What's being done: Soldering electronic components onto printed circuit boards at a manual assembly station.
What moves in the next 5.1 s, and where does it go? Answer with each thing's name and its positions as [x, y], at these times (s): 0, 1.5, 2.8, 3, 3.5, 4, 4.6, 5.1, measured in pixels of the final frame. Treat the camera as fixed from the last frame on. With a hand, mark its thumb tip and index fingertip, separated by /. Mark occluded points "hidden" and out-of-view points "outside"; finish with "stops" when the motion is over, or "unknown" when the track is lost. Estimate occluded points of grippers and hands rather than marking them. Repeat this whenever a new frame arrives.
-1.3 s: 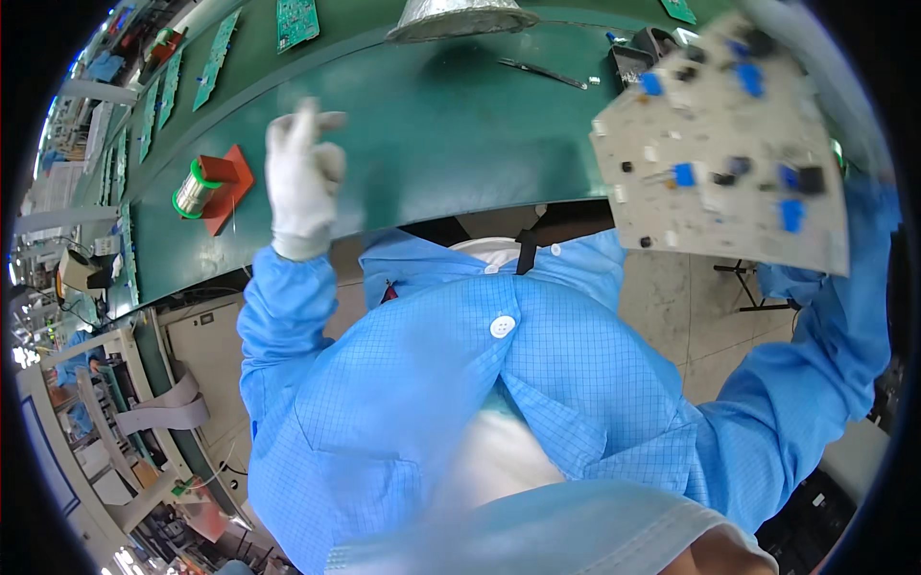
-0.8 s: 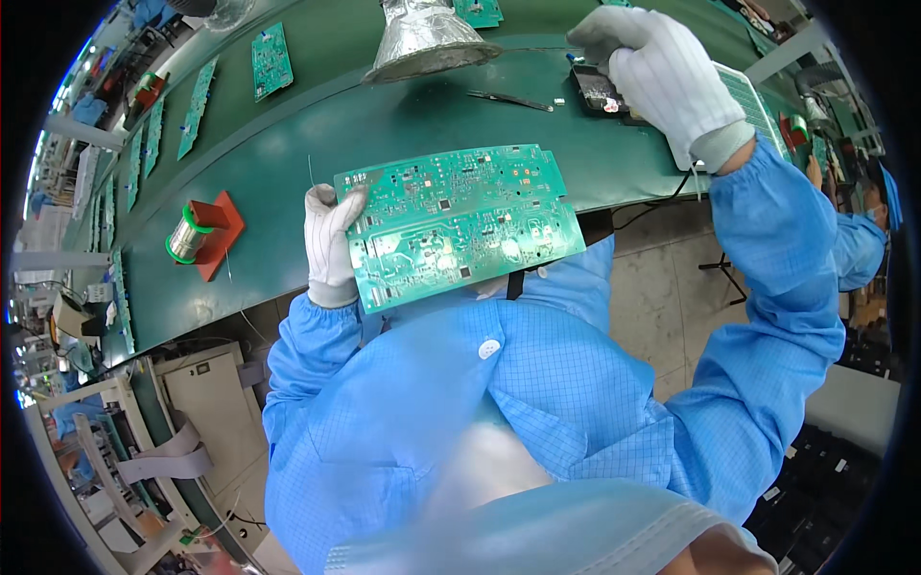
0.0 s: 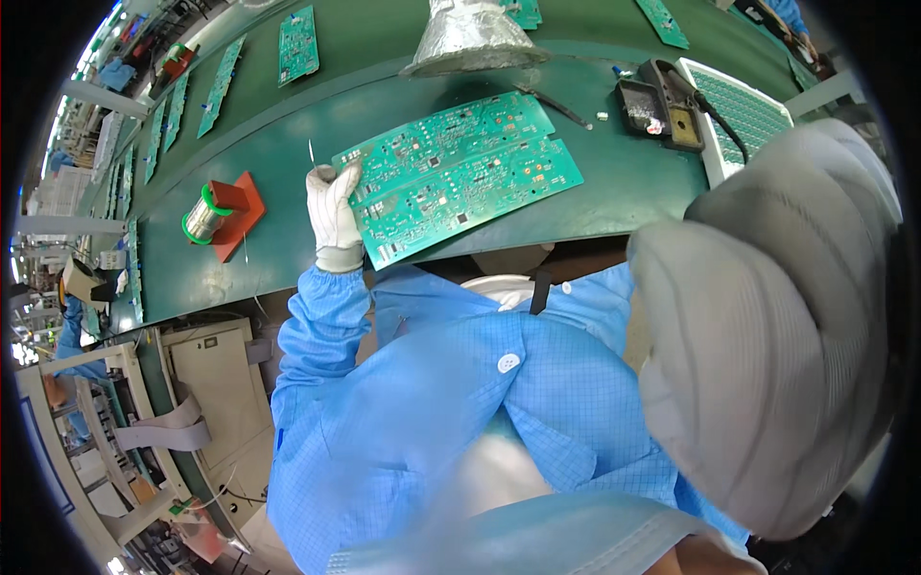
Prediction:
blue-shaft rotary encoder: hidden hidden [745, 130] [632, 205] [614, 236] hidden hidden hidden
blue-shaft rotary encoder: hidden hidden [723, 133] [566, 196] [549, 192] [509, 182] [468, 173] [481, 164]
strand of solder wire: [312, 155] [294, 144] hidden hidden hidden hidden [465, 131] [492, 132]
metal tweezers: [555, 106] [555, 106] [555, 106] [555, 106] [555, 106] [555, 106] [534, 105] [577, 111]
left hand: [360, 177]/[357, 170] [288, 147]/[303, 153] [502, 195]/[478, 182] [558, 216]/[525, 180] [559, 192]/[518, 169] [537, 189]/[509, 156] [493, 180]/[460, 159] [498, 175]/[478, 153]
right hand: [704, 277]/[718, 249] [762, 173]/[768, 174] [732, 158]/[721, 141] [586, 185]/[562, 199] [561, 194]/[544, 210] [544, 204]/[547, 181] [561, 133]/[556, 116] [524, 135]/[518, 116]

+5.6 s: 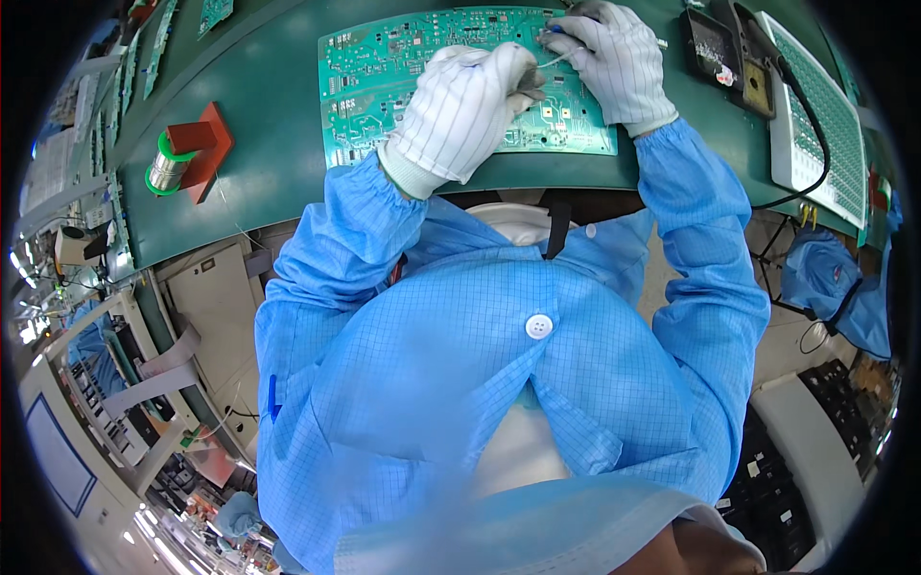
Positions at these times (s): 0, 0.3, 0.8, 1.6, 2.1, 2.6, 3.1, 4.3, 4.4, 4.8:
soldering iron: [780, 66] [780, 66] [780, 66] [780, 66] [791, 126] [627, 123] [626, 122] [627, 132] [625, 131] [640, 129]
blue-shaft rotary encoder: [550, 33] [540, 50] stops
strand of solder wire: [555, 60] [594, 86] [603, 90] [589, 98] [509, 6] hidden hidden hidden hidden hidden
left hand: [531, 102]/[526, 75] [559, 117]/[558, 96] [558, 115]/[563, 100] [556, 131]/[548, 109] [487, 23]/[456, 14] [539, 10]/[527, 9] [545, 20]/[529, 20] [533, 43]/[502, 34] [539, 45]/[504, 37] [545, 48]/[506, 39]
right hand: [549, 41]/[551, 18] [601, 21]/[603, 4] [618, 24]/[625, 24] [801, 112]/[794, 108] [785, 122]/[796, 123] [605, 121]/[624, 109] [599, 120]/[620, 107] [594, 122]/[613, 105] [593, 122]/[613, 106] [612, 126]/[627, 110]

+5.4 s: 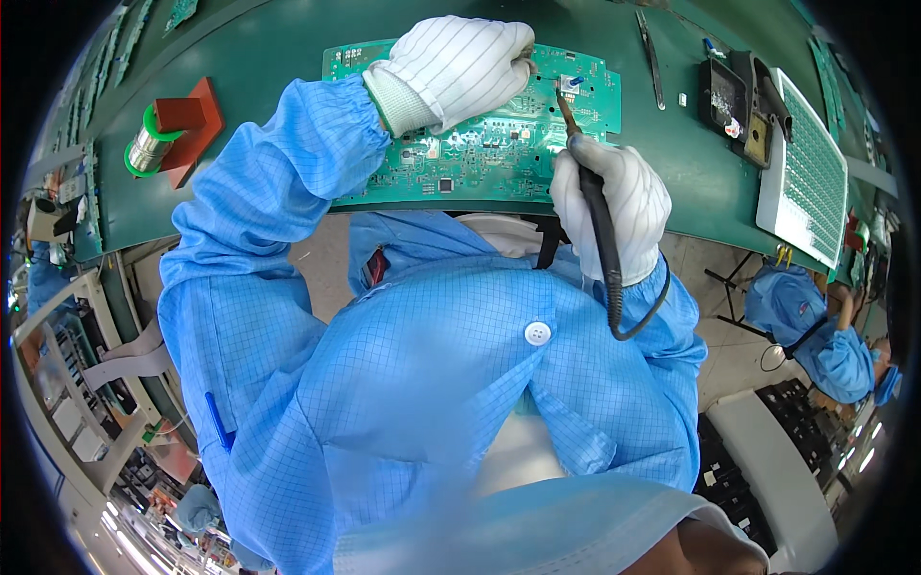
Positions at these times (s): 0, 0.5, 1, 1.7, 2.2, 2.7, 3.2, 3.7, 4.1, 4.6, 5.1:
soldering iron: [589, 175] [571, 165] [569, 165] [553, 170] [658, 165] [661, 162] [655, 157] [649, 155] [644, 156] [641, 159] [633, 161]
strand of solder wire: [544, 75] [547, 79] hidden hidden hidden [528, 92] stops
left hand: [521, 62]/[504, 56] [521, 70]/[505, 60] [527, 75]/[517, 65] [577, 75]/[522, 49] [540, 60]/[513, 46] [513, 88]/[504, 73] [509, 86]/[508, 73] [512, 84]/[513, 70] [509, 77]/[504, 69] [502, 90]/[504, 77] [507, 91]/[510, 76]
right hand: [570, 153]/[581, 146] [554, 145]/[563, 134] [555, 142]/[561, 132] [545, 160]/[546, 143] [632, 156]/[649, 142] [635, 151]/[651, 139] [642, 169]/[643, 153] [633, 168]/[634, 150] [627, 173]/[624, 150] [626, 177]/[622, 155] [619, 179]/[616, 157]

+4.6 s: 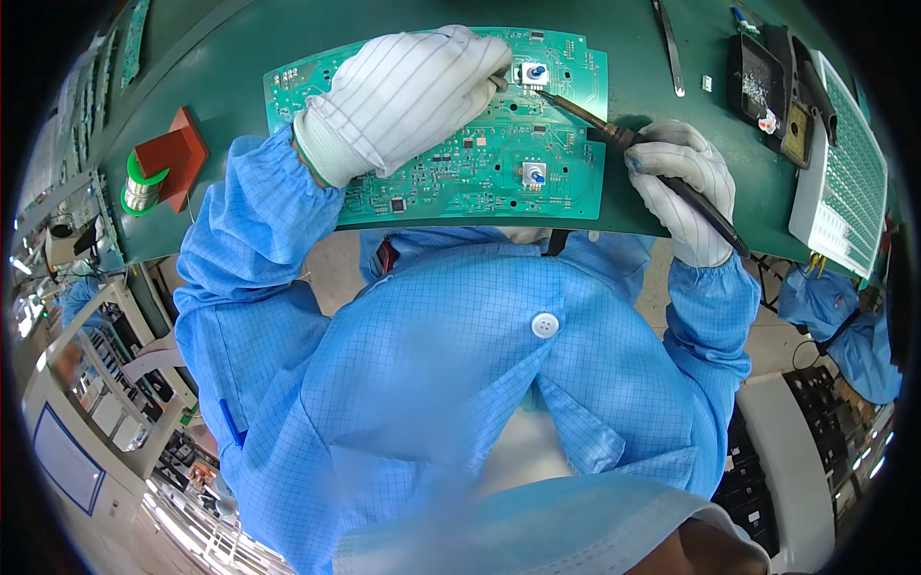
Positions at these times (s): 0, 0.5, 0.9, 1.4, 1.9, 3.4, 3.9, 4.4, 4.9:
soldering iron: [652, 160] [641, 164] [643, 165] [641, 156] [634, 163] [631, 163] [665, 159] [742, 175] [639, 178]
strand of solder wire: [520, 86] [520, 84] [522, 85] [516, 81] [510, 84] [507, 82] [494, 120] [480, 160] [478, 223]
left hand: [483, 82]/[484, 66] [488, 83]/[492, 64] [490, 79]/[491, 62] [489, 78]/[488, 61] [488, 88]/[479, 70] [484, 87]/[478, 69] [478, 79]/[475, 63] [448, 171]/[433, 167] [445, 237]/[443, 219]
right hand: [634, 179]/[628, 155] [625, 182]/[621, 159] [623, 184]/[618, 159] [621, 177]/[617, 153] [609, 183]/[604, 160] [611, 180]/[604, 158] [648, 180]/[649, 158] [731, 179]/[743, 159] [628, 181]/[634, 156]

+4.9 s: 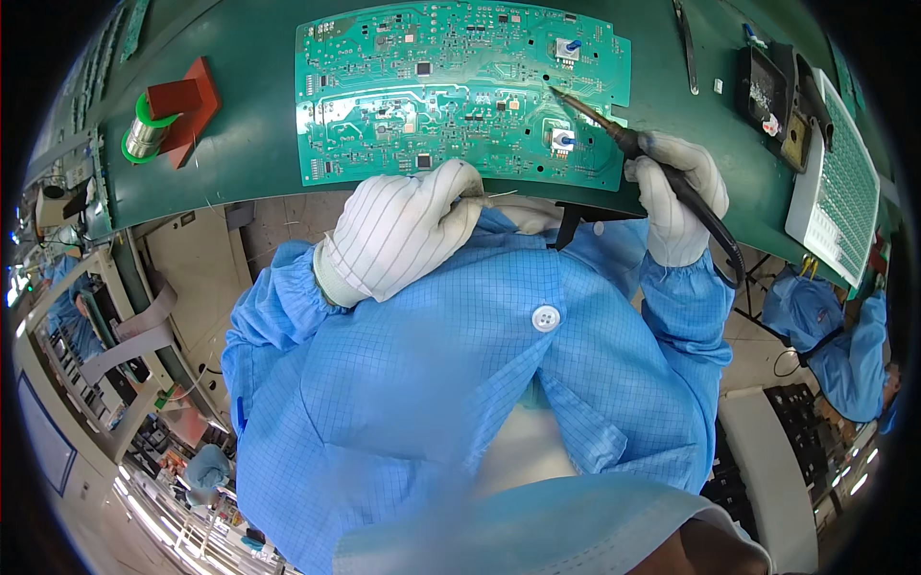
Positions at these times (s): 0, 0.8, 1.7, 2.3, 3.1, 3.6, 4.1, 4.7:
soldering iron: [655, 164] [678, 151] [669, 143] [656, 153] [651, 163] stops
strand of solder wire: [498, 194] [538, 181] [560, 8] [581, 34] hidden hidden hidden hidden
left hand: [462, 206]/[463, 187] [489, 171]/[498, 156] outside outside [569, 3]/outside [558, 8]/[540, 3] [564, 16]/[544, 9] [538, 35]/[526, 28]
right hand: [645, 166]/[651, 143] [661, 141]/[668, 118] [639, 137]/[660, 116] [624, 135]/[648, 126] [614, 151]/[642, 139] stops

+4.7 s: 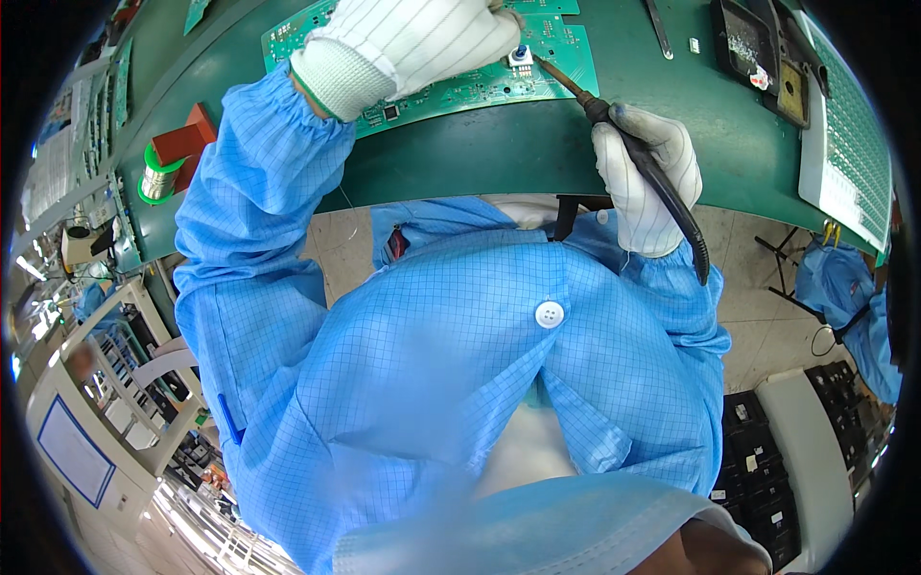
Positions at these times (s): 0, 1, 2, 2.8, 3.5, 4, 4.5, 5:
soldering iron: [629, 142] [640, 145] [539, 162] [540, 162] [529, 162] [608, 168] [645, 134] [652, 130]
strand of solder wire: hidden hidden [480, 53] [489, 62] hidden hidden [464, 85] [480, 80]
left hand: [485, 33]/[473, 28] [509, 55]/[478, 31] [457, 56]/[439, 54] [466, 72]/[455, 54] [544, 35]/[476, 20] [481, 35]/[449, 19] [442, 89]/[422, 89] [452, 78]/[441, 72]
right hand: [589, 135]/[618, 116] [607, 137]/[628, 120] [528, 125]/[517, 117] [524, 126]/[520, 117] [519, 138]/[514, 121] [580, 148]/[588, 130] [611, 129]/[630, 110] [635, 138]/[632, 116]

